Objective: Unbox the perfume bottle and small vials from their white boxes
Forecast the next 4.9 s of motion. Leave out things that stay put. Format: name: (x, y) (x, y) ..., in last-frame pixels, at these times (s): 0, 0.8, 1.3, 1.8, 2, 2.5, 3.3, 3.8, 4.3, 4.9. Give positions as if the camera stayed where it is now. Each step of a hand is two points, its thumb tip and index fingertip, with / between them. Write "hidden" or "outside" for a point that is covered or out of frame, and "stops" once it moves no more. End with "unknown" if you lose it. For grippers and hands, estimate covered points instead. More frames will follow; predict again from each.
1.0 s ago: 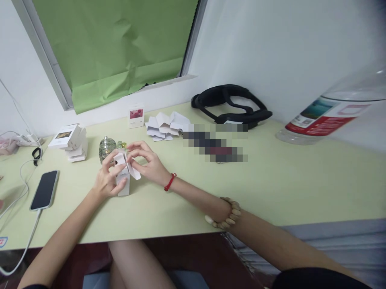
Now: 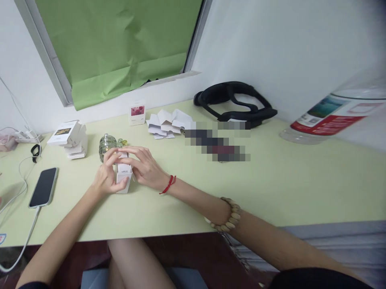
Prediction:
white perfume box: (124, 174) (130, 177) (122, 179) (126, 175) (117, 180) (115, 182) (109, 183) (99, 193) (70, 196) (66, 194)
round glass perfume bottle: hidden hidden hidden hidden hidden (140, 166) (130, 158) (145, 153) (136, 162) (129, 164)
yellow perfume cap: hidden hidden (122, 161) (136, 165) (134, 168) (134, 159) (133, 146) (144, 139) (134, 150) (126, 152)
left hand: (128, 178)/(121, 155) (130, 178)/(120, 145) (128, 178)/(118, 145) (138, 184)/(133, 153) (133, 184)/(129, 156) (135, 183)/(127, 160) (125, 177)/(126, 159) (127, 182)/(119, 177) (112, 176)/(118, 177) (120, 169)/(116, 164)
right hand: (130, 165)/(114, 163) (128, 166)/(121, 162) (134, 156)/(127, 161) (144, 152)/(136, 157) (135, 164)/(133, 163) (131, 170)/(130, 167) (133, 147)/(129, 152) (146, 134)/(141, 142) (133, 149)/(129, 153) (124, 161)/(128, 154)

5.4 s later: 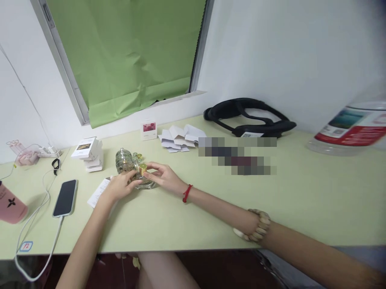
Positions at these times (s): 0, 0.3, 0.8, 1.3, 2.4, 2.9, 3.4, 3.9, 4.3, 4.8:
round glass perfume bottle: (145, 181) (144, 180) (143, 180) (132, 177) (128, 175) (129, 175) (129, 174) (128, 173) stops
yellow perfume cap: (143, 169) (142, 168) (148, 161) (150, 167) (142, 166) stops
left hand: (142, 181)/(141, 175) (141, 180)/(140, 174) (141, 179)/(135, 180) (130, 177)/(125, 177) (127, 168)/(124, 169) (133, 171)/(128, 169) (143, 180)/(139, 178) (138, 178)/(139, 168) (132, 182)/(120, 160) (128, 179)/(120, 162)
right hand: (142, 174)/(139, 170) (143, 172)/(138, 169) (146, 164)/(146, 160) (150, 170)/(148, 166) (151, 171)/(144, 161) (146, 169)/(142, 166) (142, 178)/(138, 176) (144, 174)/(141, 170) (148, 173)/(145, 172) (146, 177)/(145, 172)

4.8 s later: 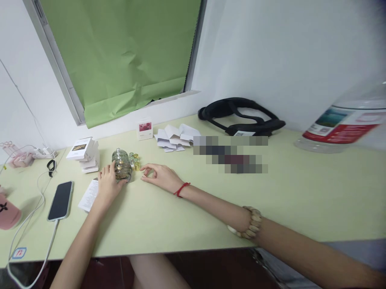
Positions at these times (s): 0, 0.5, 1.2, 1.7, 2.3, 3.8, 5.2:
left hand: (124, 179)/(116, 162) (116, 164)/(110, 159) (109, 164)/(108, 160) (109, 164)/(108, 160) (115, 168)/(111, 163) (113, 170)/(109, 163) (106, 176)/(103, 180)
right hand: (142, 178)/(141, 173) (140, 179)/(140, 178) (141, 185)/(140, 185) (140, 187)/(134, 182) (141, 188)/(134, 182) (141, 185)/(136, 179) (143, 179)/(137, 178)

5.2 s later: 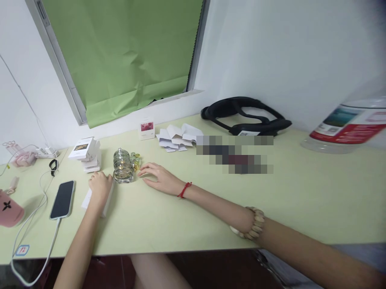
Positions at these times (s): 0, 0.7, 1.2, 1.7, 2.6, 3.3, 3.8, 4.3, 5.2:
left hand: (108, 176)/(105, 180) (106, 176)/(104, 178) (107, 176)/(103, 177) (108, 177)/(103, 177) (113, 173)/(102, 174) (111, 174)/(102, 174) (111, 174)/(99, 174) (112, 175)/(97, 177) (112, 175)/(96, 177)

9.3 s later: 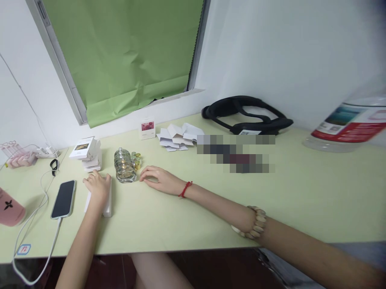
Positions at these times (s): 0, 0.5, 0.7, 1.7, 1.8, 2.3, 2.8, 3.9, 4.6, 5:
white perfume box: (100, 197) (100, 197) (100, 198) (101, 199) (101, 199) (101, 197) (103, 188) (119, 182) (117, 182) (108, 180)
white cardboard insert: hidden hidden hidden hidden hidden hidden hidden (132, 175) (134, 178) (134, 162)
left hand: (106, 175)/(96, 175) (113, 174)/(96, 176) (114, 175)/(98, 175) (106, 179)/(100, 179) (108, 179)/(99, 179) (101, 178)/(97, 177) (98, 169)/(99, 163) (123, 173)/(120, 166) (125, 171)/(122, 170) (111, 164)/(112, 167)
right hand: (145, 180)/(141, 183) (145, 180)/(140, 183) (145, 180)/(140, 183) (145, 180)/(141, 183) (145, 180)/(141, 183) (145, 180)/(141, 183) (145, 180)/(141, 182) (141, 177)/(135, 175) (139, 181)/(141, 182) (153, 155)/(152, 158)

